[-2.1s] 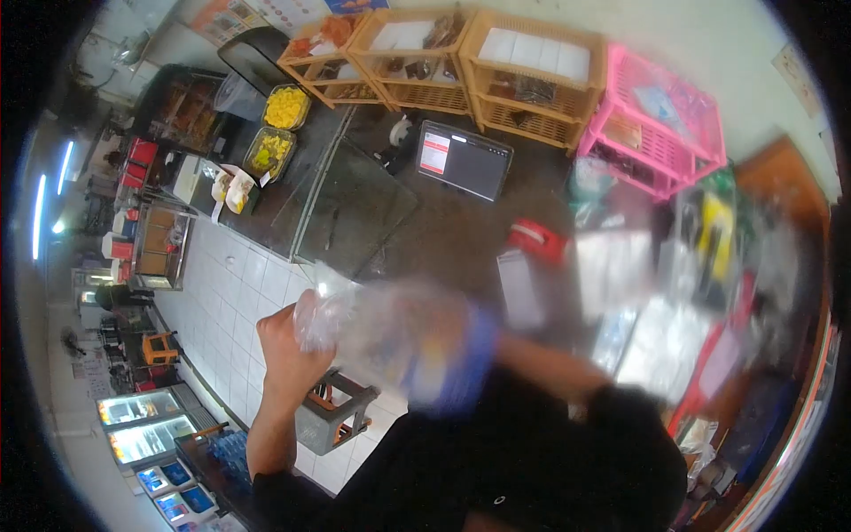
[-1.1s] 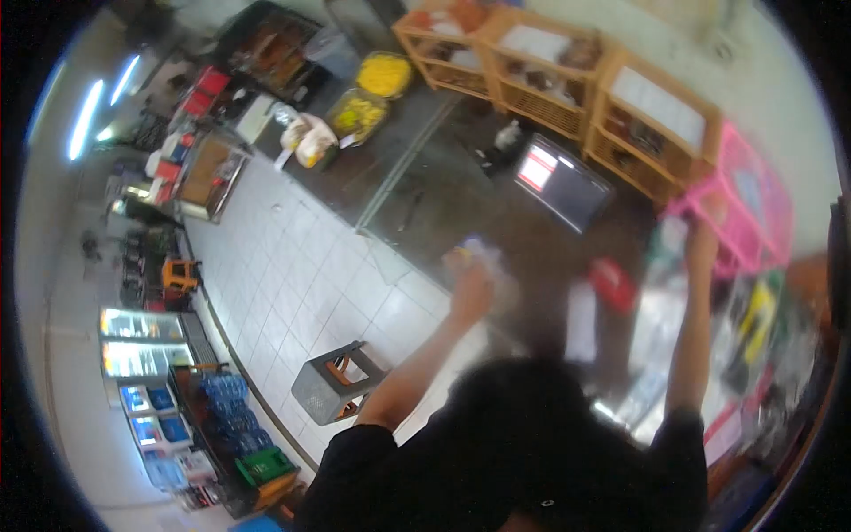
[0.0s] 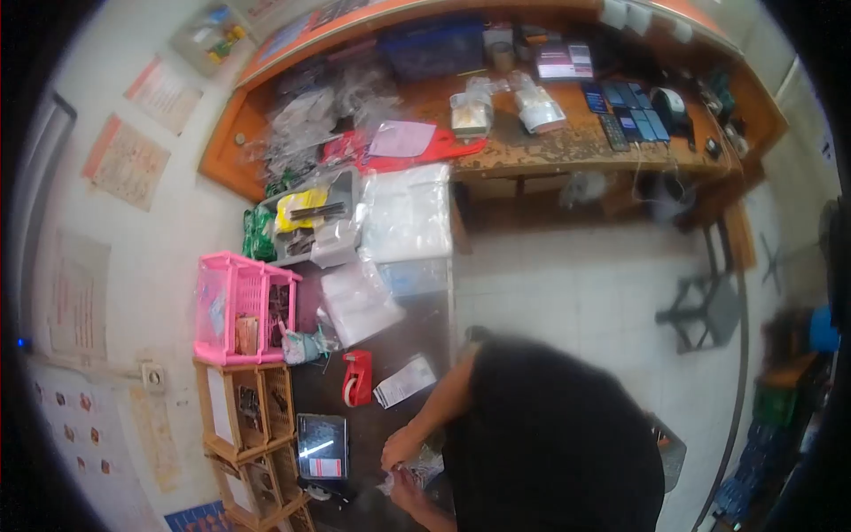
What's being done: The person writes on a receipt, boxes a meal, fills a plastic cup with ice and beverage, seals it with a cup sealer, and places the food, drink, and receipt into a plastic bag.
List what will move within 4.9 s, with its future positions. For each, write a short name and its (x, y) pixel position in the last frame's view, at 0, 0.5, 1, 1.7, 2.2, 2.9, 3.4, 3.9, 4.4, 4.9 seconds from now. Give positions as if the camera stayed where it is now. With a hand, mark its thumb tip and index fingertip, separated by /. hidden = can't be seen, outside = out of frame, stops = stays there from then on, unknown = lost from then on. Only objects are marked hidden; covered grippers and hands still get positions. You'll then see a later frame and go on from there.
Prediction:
clear plastic bag with drink cup: (418, 469) (391, 471) (393, 462) (398, 458) (396, 449) (380, 439) stops
white paper receipt: (406, 380) (406, 380) (406, 380) (388, 385) (405, 364) (374, 403) (374, 406) (376, 399) (378, 402) (375, 408)
red tape dispenser: (356, 378) (356, 378) (356, 378) (356, 378) (356, 378) (356, 378) (340, 377) stops
left hand: (394, 470)/(396, 468) (398, 468)/(389, 464) (389, 466)/(387, 461) (382, 464)/(379, 469) (390, 466)/(382, 472) (383, 406)/(363, 411) (390, 394)/(364, 399) (395, 389)/(366, 393) (400, 391)/(366, 392) (402, 398)/(364, 400)
right hand: (405, 470)/(394, 470) (386, 471)/(387, 470) (389, 461)/(391, 458) (382, 396)/(375, 384) (400, 359)/(395, 356) (386, 392)/(388, 387) (342, 370)/(334, 368) (336, 366)/(337, 365) (345, 356)/(336, 352) (336, 336)/(330, 331)

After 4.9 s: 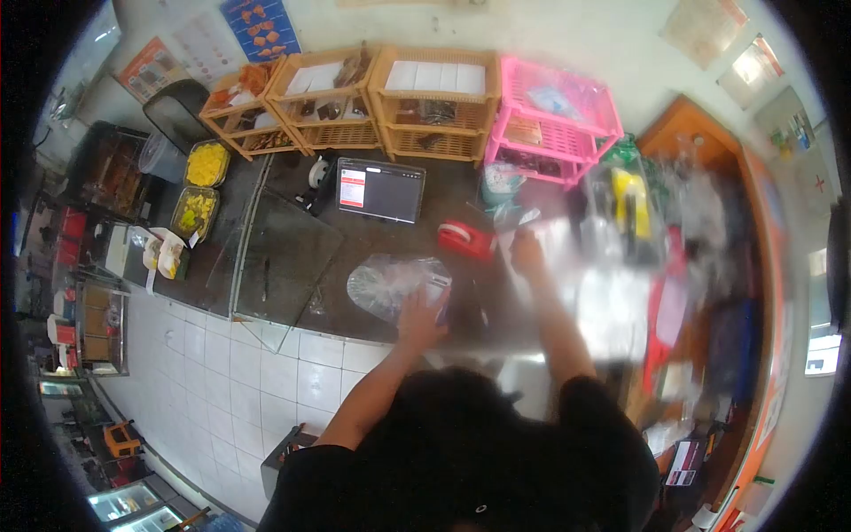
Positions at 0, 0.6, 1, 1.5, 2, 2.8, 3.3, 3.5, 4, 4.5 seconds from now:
white paper receipt: (435, 295) (439, 291) (430, 299) (430, 299) (430, 299) (436, 287) (433, 292) (432, 290) (397, 316) (399, 311)
small clear plastic wrapper: (519, 218) (512, 232) (505, 244) (459, 230) (388, 357) hidden hidden hidden hidden hidden
left hand: (445, 328)/(447, 287) (446, 321)/(448, 283) (489, 282)/(475, 250) (447, 238)/(448, 236) (392, 353)/(389, 348) (447, 298)/(437, 278) (444, 309)/(426, 284) (443, 309)/(428, 283) (440, 323)/(428, 292) (490, 256)/(493, 252)
right hand: (513, 246)/(517, 238) (472, 267)/(473, 261) (535, 247)/(521, 244) (567, 252)/(553, 250) (535, 280)/(533, 274) (495, 277)/(492, 260) (435, 267)/(433, 247) (444, 277)/(443, 258) (479, 236)/(478, 230) (550, 253)/(541, 247)

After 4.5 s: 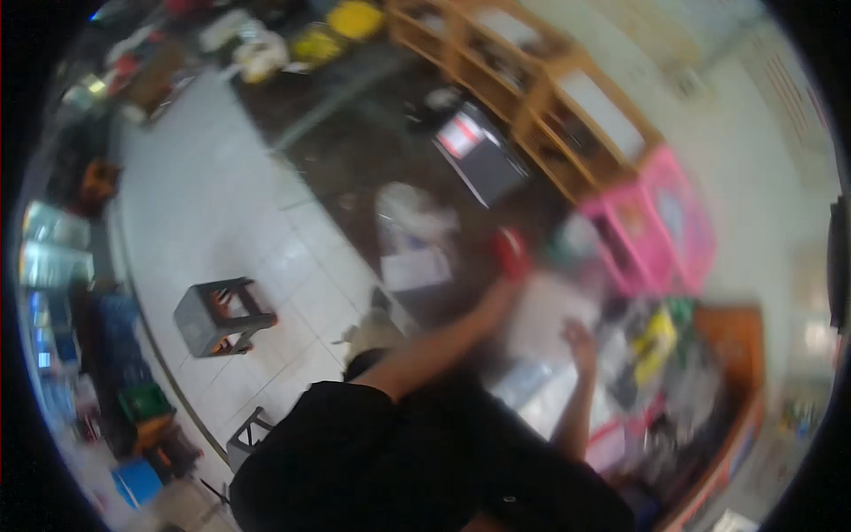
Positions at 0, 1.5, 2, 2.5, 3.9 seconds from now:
clear plastic bag with drink cup: (411, 223) (409, 213) (435, 266) (470, 483) (540, 503)
white paper receipt: (415, 269) (415, 269) (418, 302) (453, 502) (525, 510)
left hand: (524, 291)/(529, 290) (414, 239)/(434, 230) (433, 271)/(420, 257) (501, 482)/(500, 475) outside/(593, 527)
right hand: (568, 331)/(566, 320) (426, 297)/(428, 309) (428, 318)/(424, 319) (487, 497)/(502, 484) (571, 508)/(569, 507)

